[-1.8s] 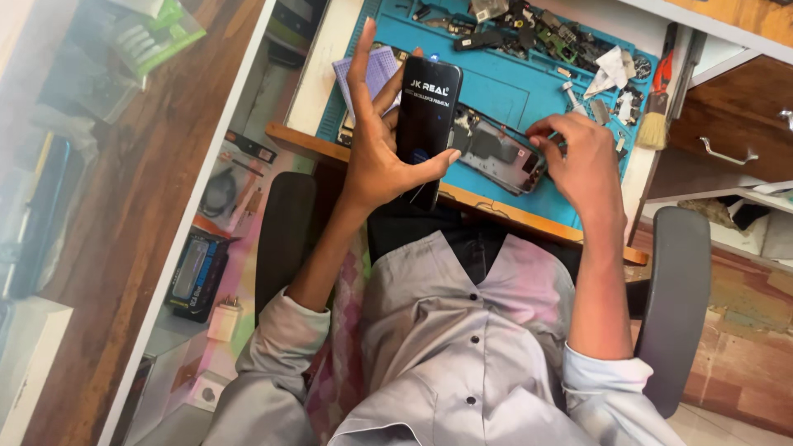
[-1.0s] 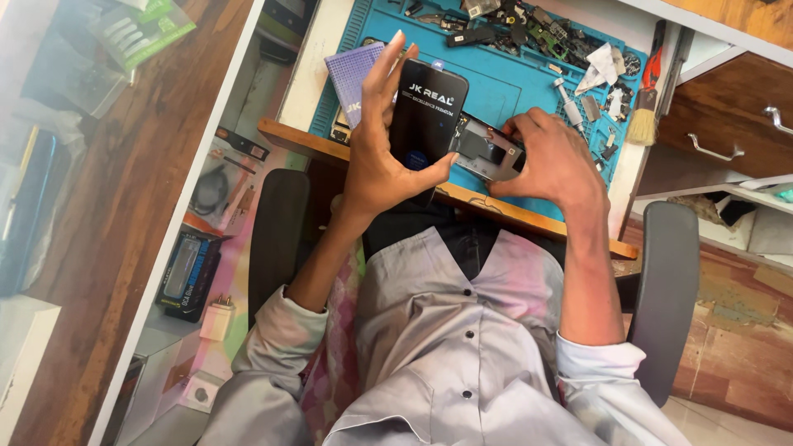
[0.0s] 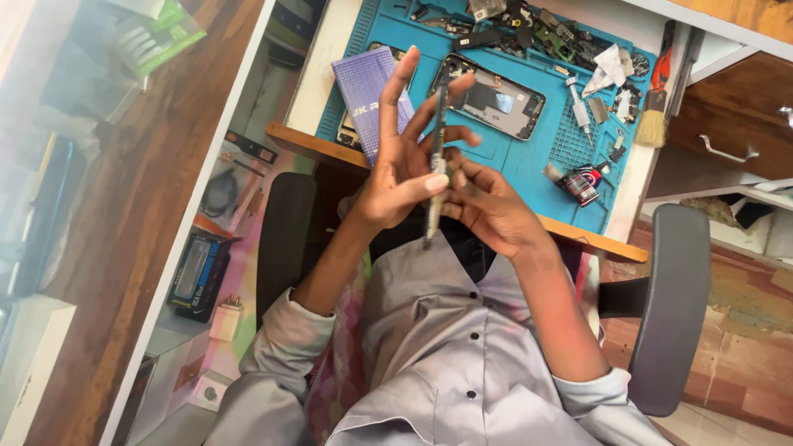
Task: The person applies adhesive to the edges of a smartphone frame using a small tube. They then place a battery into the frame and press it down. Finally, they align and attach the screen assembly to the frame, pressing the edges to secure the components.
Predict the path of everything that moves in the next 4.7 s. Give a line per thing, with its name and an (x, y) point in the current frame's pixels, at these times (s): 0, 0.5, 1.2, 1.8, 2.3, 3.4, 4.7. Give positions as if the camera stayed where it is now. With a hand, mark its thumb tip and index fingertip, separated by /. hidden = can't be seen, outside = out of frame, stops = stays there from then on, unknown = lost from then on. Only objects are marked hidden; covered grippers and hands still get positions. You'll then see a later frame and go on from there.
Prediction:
opened smartphone with black screen and copper-foil board: (437, 161) (458, 176) (451, 180) (450, 186) (486, 167) (476, 167) (418, 146)
yellow-edged phone battery: hidden (459, 191) (452, 196) (452, 201) (484, 185) (473, 186) (436, 175)
left hand: (442, 182)/(405, 57) (447, 147)/(409, 64) (459, 166)/(460, 146) (445, 164)/(448, 155) (453, 155)/(449, 138) (442, 142)/(432, 89) (385, 123)/(418, 84)
right hand: (460, 177)/(436, 166) (458, 190)/(457, 159) (442, 197)/(454, 185) (440, 205)/(461, 202) (478, 186)/(485, 172) (465, 186)/(475, 174) (471, 181)/(482, 182)

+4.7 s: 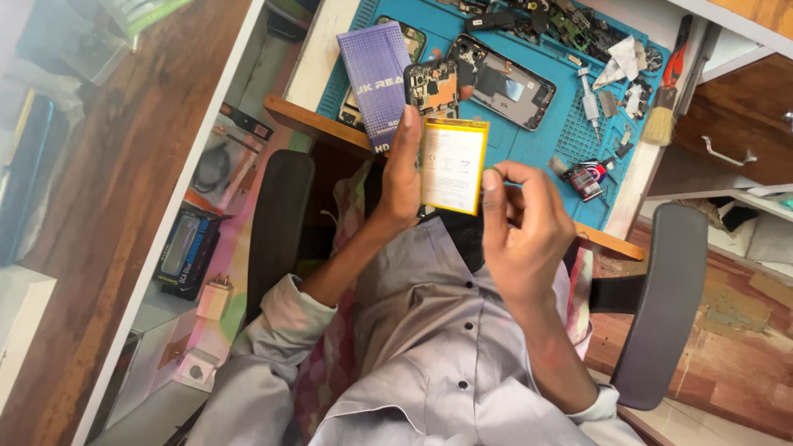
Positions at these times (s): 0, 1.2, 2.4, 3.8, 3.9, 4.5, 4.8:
opened smartphone with black screen and copper-foil board: (435, 134) (442, 143) (448, 147) (468, 162) stops
yellow-edged phone battery: (452, 166) (464, 163) (449, 168) (464, 186) (462, 182) (465, 175) (464, 175)
left hand: (403, 107)/(439, 68) (399, 115)/(440, 72) (414, 117)/(457, 78) (481, 161)/(475, 104) (483, 169)/(474, 105) (480, 173)/(480, 108) (478, 179)/(481, 110)
right hand: (489, 174)/(500, 177) (478, 163)/(500, 124) (462, 166)/(477, 162) (473, 139)/(497, 80) (472, 139)/(497, 83) (475, 146)/(492, 86) (475, 147)/(493, 86)

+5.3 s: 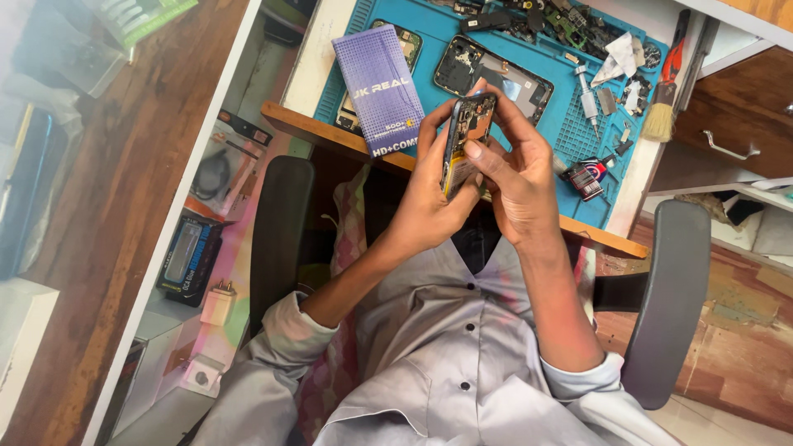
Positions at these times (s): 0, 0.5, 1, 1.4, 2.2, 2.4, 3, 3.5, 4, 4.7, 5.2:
yellow-edged phone battery: (458, 176) (462, 179) (462, 181) (467, 181) (462, 194) (463, 195) (467, 193) (464, 192) (450, 179) hidden hidden
left hand: (470, 179)/(479, 107) (473, 188)/(485, 110) (479, 176)/(476, 110) (481, 187)/(487, 118) (483, 185)/(477, 129) (489, 186)/(481, 111) (486, 189)/(482, 113) (489, 186)/(478, 106) (470, 169)/(461, 113) (481, 182)/(454, 90) (470, 177)/(444, 89)
right hand: (470, 150)/(487, 88) (475, 153)/(491, 94) (475, 152)/(491, 91) (479, 161)/(506, 100) (498, 149)/(499, 95) (499, 149)/(501, 97) (499, 149)/(505, 93) (498, 150)/(497, 100) (481, 149)/(487, 123) (478, 175)/(468, 152) (463, 191)/(467, 150)

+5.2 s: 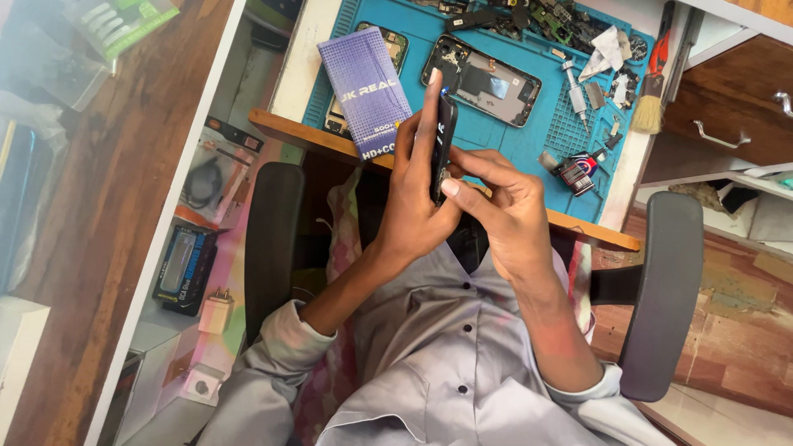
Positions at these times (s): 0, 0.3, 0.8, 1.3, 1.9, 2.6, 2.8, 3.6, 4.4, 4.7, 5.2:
left hand: (455, 177)/(423, 90) (456, 177)/(424, 89) (460, 178)/(431, 93) (460, 178)/(437, 92) (458, 181)/(438, 95) (460, 183)/(440, 97) stops
right hand: (449, 190)/(451, 150) (450, 188)/(450, 152) (451, 189)/(454, 157) (452, 192)/(457, 161) (452, 194)/(457, 165) (450, 195)/(457, 168) (451, 195)/(456, 168) (450, 194)/(456, 166) (451, 196)/(456, 169) stops

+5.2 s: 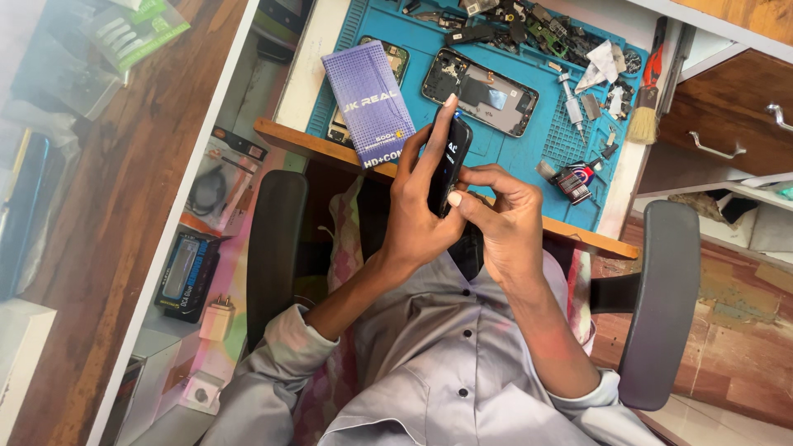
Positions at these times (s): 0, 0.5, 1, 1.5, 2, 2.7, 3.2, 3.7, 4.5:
opened smartphone with black screen and copper-foil board: (450, 167) (450, 167) (462, 166) (370, 133) (348, 122) (466, 168) (533, 197) (646, 170) (617, 166)
yellow-edged phone battery: hidden hidden hidden (371, 151) (353, 142) (455, 186) (504, 214) (610, 183) (585, 177)
silver-edged phone frame with black insert: (481, 93) (481, 93) (481, 93) (481, 93) (481, 93) (481, 93) (481, 93) (494, 97) (497, 98)
purple JK REAL card: (368, 104) (368, 104) (368, 104) (385, 91) (423, 84) (461, 162) (510, 189) (622, 162) (591, 157)
left hand: (464, 187)/(443, 108) (462, 186)/(444, 105) (482, 191)/(442, 94) (360, 135)/(343, 54) (338, 117)/(350, 53) (458, 170)/(418, 86) (511, 170)/(475, 91) (468, 126)/(504, 54) (468, 122)/(499, 51)
right hand: (453, 200)/(459, 180) (456, 200)/(459, 174) (474, 187)/(471, 155) (458, 133)/(455, 124) (446, 131)/(446, 119) (499, 171)/(477, 188) (528, 183)/(514, 159) (654, 159)/(635, 146) (621, 153)/(605, 142)

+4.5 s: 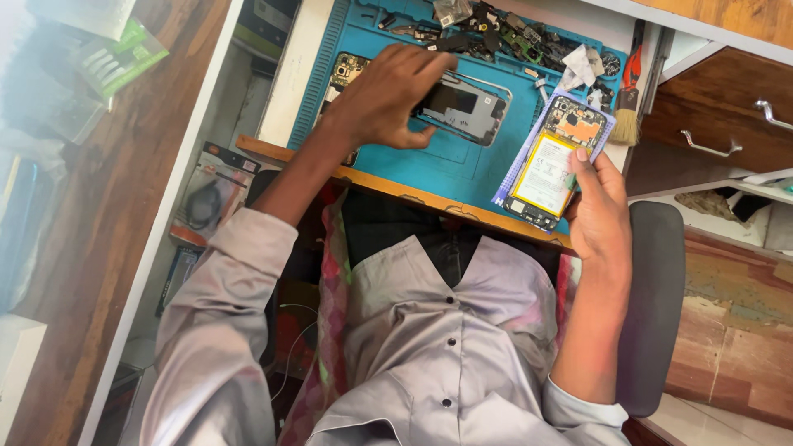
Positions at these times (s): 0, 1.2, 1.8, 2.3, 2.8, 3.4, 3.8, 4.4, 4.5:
opened smartphone with black screen and copper-foil board: (556, 164) (484, 179) (495, 191) (495, 191) (495, 191) (494, 182) stops
yellow-edged phone battery: (549, 176) (485, 187) (489, 185) hidden hidden (493, 188) stops
silver-edged phone frame with black insert: (455, 104) (384, 269) (458, 266) (510, 219) (496, 181) (580, 190) (571, 188) (563, 190) (562, 192)
purple JK REAL card: (551, 156) (486, 174) (494, 180) stops
left hand: (431, 129)/(450, 59) (412, 193)/(388, 200) (497, 238)/(467, 265) (442, 193)/(453, 149) (468, 178)/(456, 122) (485, 164)/(474, 147) (491, 182)/(482, 159) (493, 188)/(464, 161) (496, 189)/(473, 153)
right hand: (579, 150)/(565, 140) (502, 159)/(529, 132) (489, 224)/(459, 214) (561, 193)/(558, 156) (541, 173)/(535, 126) (572, 174)/(568, 155) (559, 169)/(551, 157) (552, 169)/(546, 153) (552, 169)/(545, 150)

